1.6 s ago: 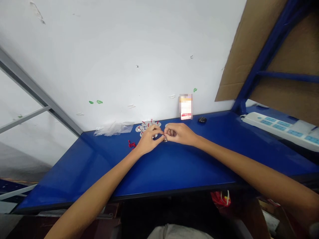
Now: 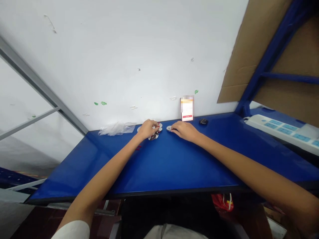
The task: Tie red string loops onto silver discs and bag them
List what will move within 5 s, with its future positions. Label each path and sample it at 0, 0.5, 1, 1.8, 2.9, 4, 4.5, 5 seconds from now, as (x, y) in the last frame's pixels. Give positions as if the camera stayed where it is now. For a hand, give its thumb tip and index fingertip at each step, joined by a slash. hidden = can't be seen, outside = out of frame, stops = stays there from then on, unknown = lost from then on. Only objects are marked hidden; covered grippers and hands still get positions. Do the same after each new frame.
silver disc: (169, 127) (170, 124) (166, 126) (164, 134) (162, 133) stops
red string loop: hidden hidden (131, 144) (152, 132) (161, 133) (161, 133) stops
left hand: (158, 128)/(159, 129) (144, 128)/(144, 130) (134, 145)/(127, 144) (154, 133)/(154, 133) (159, 134)/(161, 133) (163, 135)/(160, 134) (160, 130)/(164, 133) (161, 134)/(157, 137)
right hand: (171, 130)/(171, 130) (174, 124)/(171, 124) (171, 127)/(170, 126) (165, 132)/(167, 131) (162, 132)/(161, 130) (162, 134)/(160, 134) (166, 134)/(165, 134) (166, 133)/(166, 134)

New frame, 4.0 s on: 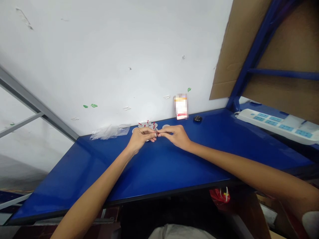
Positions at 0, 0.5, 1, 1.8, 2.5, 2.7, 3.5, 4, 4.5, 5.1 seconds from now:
silver disc: (157, 133) (157, 133) (157, 134) (156, 135) (150, 136) (138, 130) hidden hidden hidden hidden
red string loop: (158, 133) (159, 133) (160, 133) (158, 133) (151, 130) (138, 124) hidden hidden hidden hidden
silver disc: (166, 126) (166, 126) (166, 126) (166, 126) (166, 126) (166, 126) (165, 127) (164, 127) (162, 127) (160, 127)
red string loop: hidden hidden hidden hidden hidden hidden hidden (131, 147) (130, 146) (132, 140)
left hand: (159, 135)/(156, 135) (156, 130)/(160, 133) (157, 135)/(154, 138) (157, 133)/(155, 135) (152, 132)/(151, 133) (138, 125)/(139, 126) (131, 122)/(131, 123) (129, 148)/(130, 146) (128, 147)/(128, 146) (131, 142)/(131, 140)
right hand: (159, 134)/(156, 134) (163, 134)/(161, 134) (163, 133)/(163, 134) (161, 133)/(159, 135) (162, 131)/(160, 130) (166, 131)/(163, 129) (168, 129)/(164, 129) (167, 127)/(164, 128) (166, 128)/(162, 128) (165, 130)/(161, 129)

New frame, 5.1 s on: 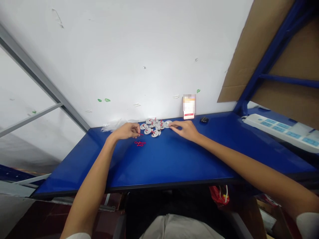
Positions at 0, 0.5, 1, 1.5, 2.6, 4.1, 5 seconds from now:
silver disc: (168, 124) (165, 129) (163, 127) (164, 128) (163, 131) (161, 133) (160, 121)
red string loop: (140, 135) (162, 132) (164, 129) (164, 131) (162, 130) (166, 132) (161, 118)
left hand: (140, 137)/(139, 135) (163, 132)/(161, 132) (164, 130)/(164, 130) (162, 131)/(165, 131) (160, 132)/(161, 131) (167, 134)/(166, 129) (161, 118)/(161, 119)
right hand: (172, 127)/(168, 126) (167, 133)/(165, 131) (165, 133)/(165, 131) (166, 133)/(164, 129) (166, 136)/(160, 126) (168, 131)/(166, 133) (175, 127)/(173, 126)

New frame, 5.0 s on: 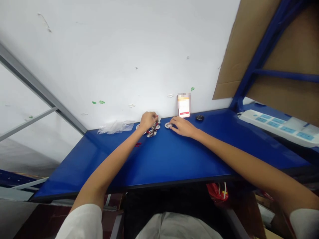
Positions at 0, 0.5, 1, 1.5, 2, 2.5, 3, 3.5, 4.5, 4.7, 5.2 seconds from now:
silver disc: (168, 125) (166, 125) (166, 122) (163, 128) (165, 123) (159, 132) (159, 134) (157, 135) stops
red string loop: hidden hidden hidden (138, 143) (138, 143) (148, 134) (157, 134) (156, 134) (158, 134) stops
left hand: (157, 118)/(157, 119) (155, 116)/(155, 116) (136, 138)/(138, 137) (137, 143)/(140, 142) (137, 143)/(139, 143) (149, 136)/(147, 136) (157, 135)/(158, 134) (155, 135)/(156, 135) (159, 134)/(157, 135) (159, 134)/(157, 134) (157, 130)/(159, 132)
right hand: (171, 127)/(169, 126) (171, 127)/(169, 128) (171, 122)/(169, 122) (168, 128)/(165, 127) (170, 123)/(168, 123) (162, 131)/(162, 130) (158, 134)/(160, 130) (160, 136)/(158, 130) (159, 135)/(158, 132) (160, 132)/(157, 132) (162, 132)/(160, 132)

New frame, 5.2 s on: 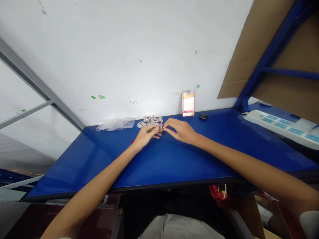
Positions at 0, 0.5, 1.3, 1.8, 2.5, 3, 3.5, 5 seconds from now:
silver disc: (160, 130) (164, 137) (136, 124) (148, 118) (150, 112) hidden hidden hidden
red string loop: (163, 129) (163, 133) (137, 120) (149, 116) (151, 114) hidden hidden hidden
silver disc: (173, 124) (173, 124) (173, 124) hidden hidden (173, 122) (173, 121) (163, 129)
red string loop: hidden hidden hidden hidden hidden hidden (136, 142) (161, 129)
left hand: (161, 128)/(162, 130) (165, 135)/(164, 135) (138, 121)/(137, 123) (149, 118)/(149, 118) (149, 114)/(149, 115) (135, 129)/(138, 128) (136, 143)/(135, 141) (162, 131)/(163, 131)
right hand: (166, 130)/(163, 130) (166, 131)/(164, 134) (173, 125)/(168, 125) (173, 126)/(170, 126) (173, 125)/(172, 125) (175, 123)/(174, 122) (173, 120)/(170, 120) (164, 133)/(161, 123)

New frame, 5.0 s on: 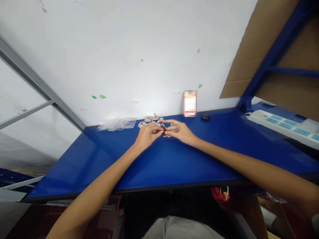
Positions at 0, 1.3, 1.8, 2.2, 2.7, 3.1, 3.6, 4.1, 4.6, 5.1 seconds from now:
silver disc: (165, 129) (164, 130) (164, 130) (164, 130) (164, 129) (164, 130) (165, 134) (166, 138) (147, 127) (146, 127)
red string loop: (163, 130) (164, 130) (166, 130) (163, 130) (165, 129) (166, 130) (168, 132) (166, 134) (148, 121) (146, 122)
left hand: (164, 131)/(165, 132) (167, 132)/(163, 132) (166, 132)/(164, 131) (164, 131)/(164, 131) (165, 131)/(164, 130) (166, 131)/(163, 130) (163, 130)/(165, 126) (166, 135)/(166, 135) (148, 122)/(147, 124) (144, 122)/(145, 123)
right hand: (165, 133)/(162, 123) (167, 132)/(162, 130) (167, 131)/(162, 129) (167, 131)/(161, 129) (166, 132)/(162, 129) (166, 133)/(163, 130) (168, 134)/(169, 133) (168, 135)/(167, 135) (171, 128)/(170, 129) (174, 127)/(171, 128)

